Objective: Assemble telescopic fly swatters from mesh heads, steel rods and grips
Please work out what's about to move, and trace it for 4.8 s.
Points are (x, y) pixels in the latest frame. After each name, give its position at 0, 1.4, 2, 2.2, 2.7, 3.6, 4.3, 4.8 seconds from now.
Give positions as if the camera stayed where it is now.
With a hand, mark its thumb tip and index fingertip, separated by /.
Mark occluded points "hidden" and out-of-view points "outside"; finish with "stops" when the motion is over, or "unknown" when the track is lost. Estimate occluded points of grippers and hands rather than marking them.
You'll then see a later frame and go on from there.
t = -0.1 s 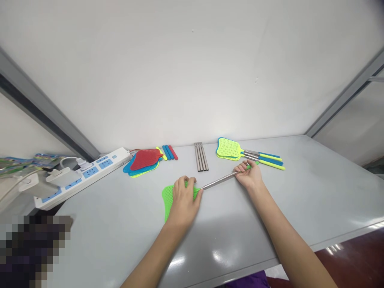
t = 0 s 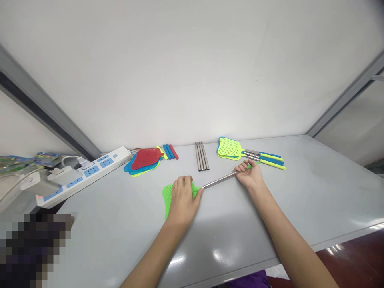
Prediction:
left hand: (199, 188)/(196, 184) (199, 190)/(196, 194) (200, 192)/(196, 197) (199, 191)/(196, 198) (204, 194)/(207, 192) (202, 197)/(206, 206) (201, 195)/(205, 203) (203, 188)/(204, 191)
right hand: (247, 160)/(249, 164) (246, 161)/(249, 164) (246, 161)/(249, 164) (246, 161)/(250, 164) (245, 161)/(249, 165) (243, 161)/(246, 172) (236, 165)/(240, 175) (231, 163)/(235, 170)

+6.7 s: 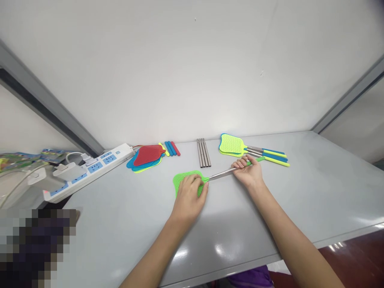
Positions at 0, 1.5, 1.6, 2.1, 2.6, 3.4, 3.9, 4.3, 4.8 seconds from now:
green fly swatter with steel rod: (215, 176) (215, 177) (216, 177) (213, 178) (212, 180) (212, 190) stops
left hand: (207, 185)/(205, 190) (203, 190)/(209, 198) (202, 191)/(208, 200) (203, 192)/(209, 197) (206, 187)/(210, 181) (210, 194)/(209, 204) stops

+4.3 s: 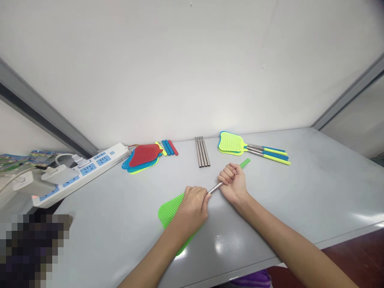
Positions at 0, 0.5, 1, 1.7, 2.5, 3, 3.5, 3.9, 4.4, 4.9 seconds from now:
green fly swatter with steel rod: (211, 191) (212, 190) (211, 186) (213, 186) (215, 197) (215, 195) (216, 193) (217, 191) (220, 183) (225, 171)
left hand: (209, 194)/(207, 205) (210, 194)/(209, 204) (210, 190)/(209, 198) (212, 190)/(210, 197) (212, 200)/(212, 212) (212, 197)/(209, 211) (212, 197)/(210, 211) (214, 196)/(212, 208) (211, 189)/(210, 180) (196, 175)/(191, 170)
right hand: (231, 164)/(235, 175) (231, 162)/(236, 174) (223, 160)/(226, 169) (224, 157)/(228, 167) (227, 159)/(234, 172) (226, 162)/(232, 175) (223, 162)/(230, 176) (225, 158)/(232, 172) (237, 152)/(242, 163) (248, 147)/(248, 157)

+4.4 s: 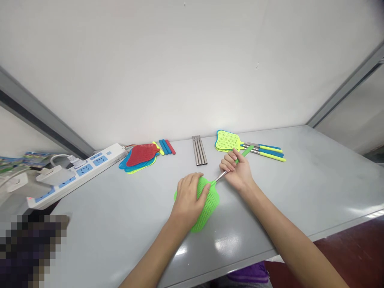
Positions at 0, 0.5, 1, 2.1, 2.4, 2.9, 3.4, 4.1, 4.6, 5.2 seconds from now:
green fly swatter with steel rod: (217, 180) (221, 169) (212, 169) (212, 171) (212, 171) (212, 170) (210, 169) (211, 168) (210, 168) (207, 168)
left hand: (208, 186)/(206, 177) (193, 173)/(188, 168) (182, 171)/(176, 167) (183, 174)/(176, 169) (184, 175)/(174, 168) (185, 175)/(173, 168) (181, 172)/(177, 170) (182, 172)/(180, 170) (181, 170)/(178, 169) (176, 167)/(175, 169)
right hand: (233, 150)/(238, 160) (243, 145)/(244, 155) (231, 152)/(226, 157) (228, 155)/(226, 166) (228, 154)/(227, 166) (229, 154)/(225, 166) (226, 153)/(222, 162) (227, 151)/(224, 161) (224, 157)/(218, 157) (221, 156)/(216, 159)

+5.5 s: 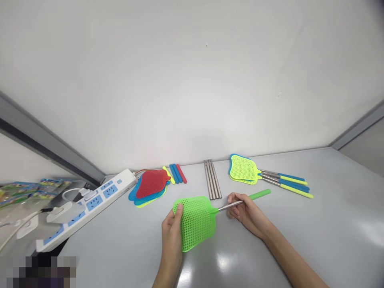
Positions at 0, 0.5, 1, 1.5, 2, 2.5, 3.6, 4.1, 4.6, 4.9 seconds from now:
left hand: (183, 207)/(188, 205) (186, 208)/(188, 214) (185, 207)/(190, 210) (186, 207)/(189, 213) (186, 207)/(190, 211) (185, 207)/(190, 208) (186, 207)/(182, 199) (187, 208)/(183, 200) (186, 207)/(188, 198) (191, 209)/(192, 201)

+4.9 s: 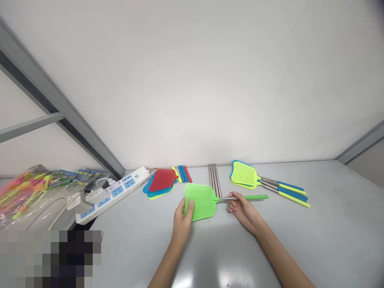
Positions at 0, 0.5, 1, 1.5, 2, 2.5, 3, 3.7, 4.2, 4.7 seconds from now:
green fly swatter with steel rod: (223, 199) (225, 200) (226, 194) (255, 183) (265, 182) stops
left hand: (195, 202)/(196, 197) (200, 208)/(198, 203) (201, 207)/(200, 204) (200, 207)/(198, 199) (203, 209)/(200, 199) (203, 210)/(199, 197) (204, 212)/(200, 197) (190, 201)/(188, 194) (172, 189)/(171, 180) (176, 183)/(172, 176)
right hand: (235, 192)/(232, 196) (237, 191)/(232, 195) (238, 191)/(234, 189) (264, 186)/(262, 186) (276, 186)/(275, 185) (275, 184)/(272, 183) (276, 185)/(275, 184) (258, 187)/(256, 187) (224, 186)/(220, 184) (221, 183)/(215, 181)

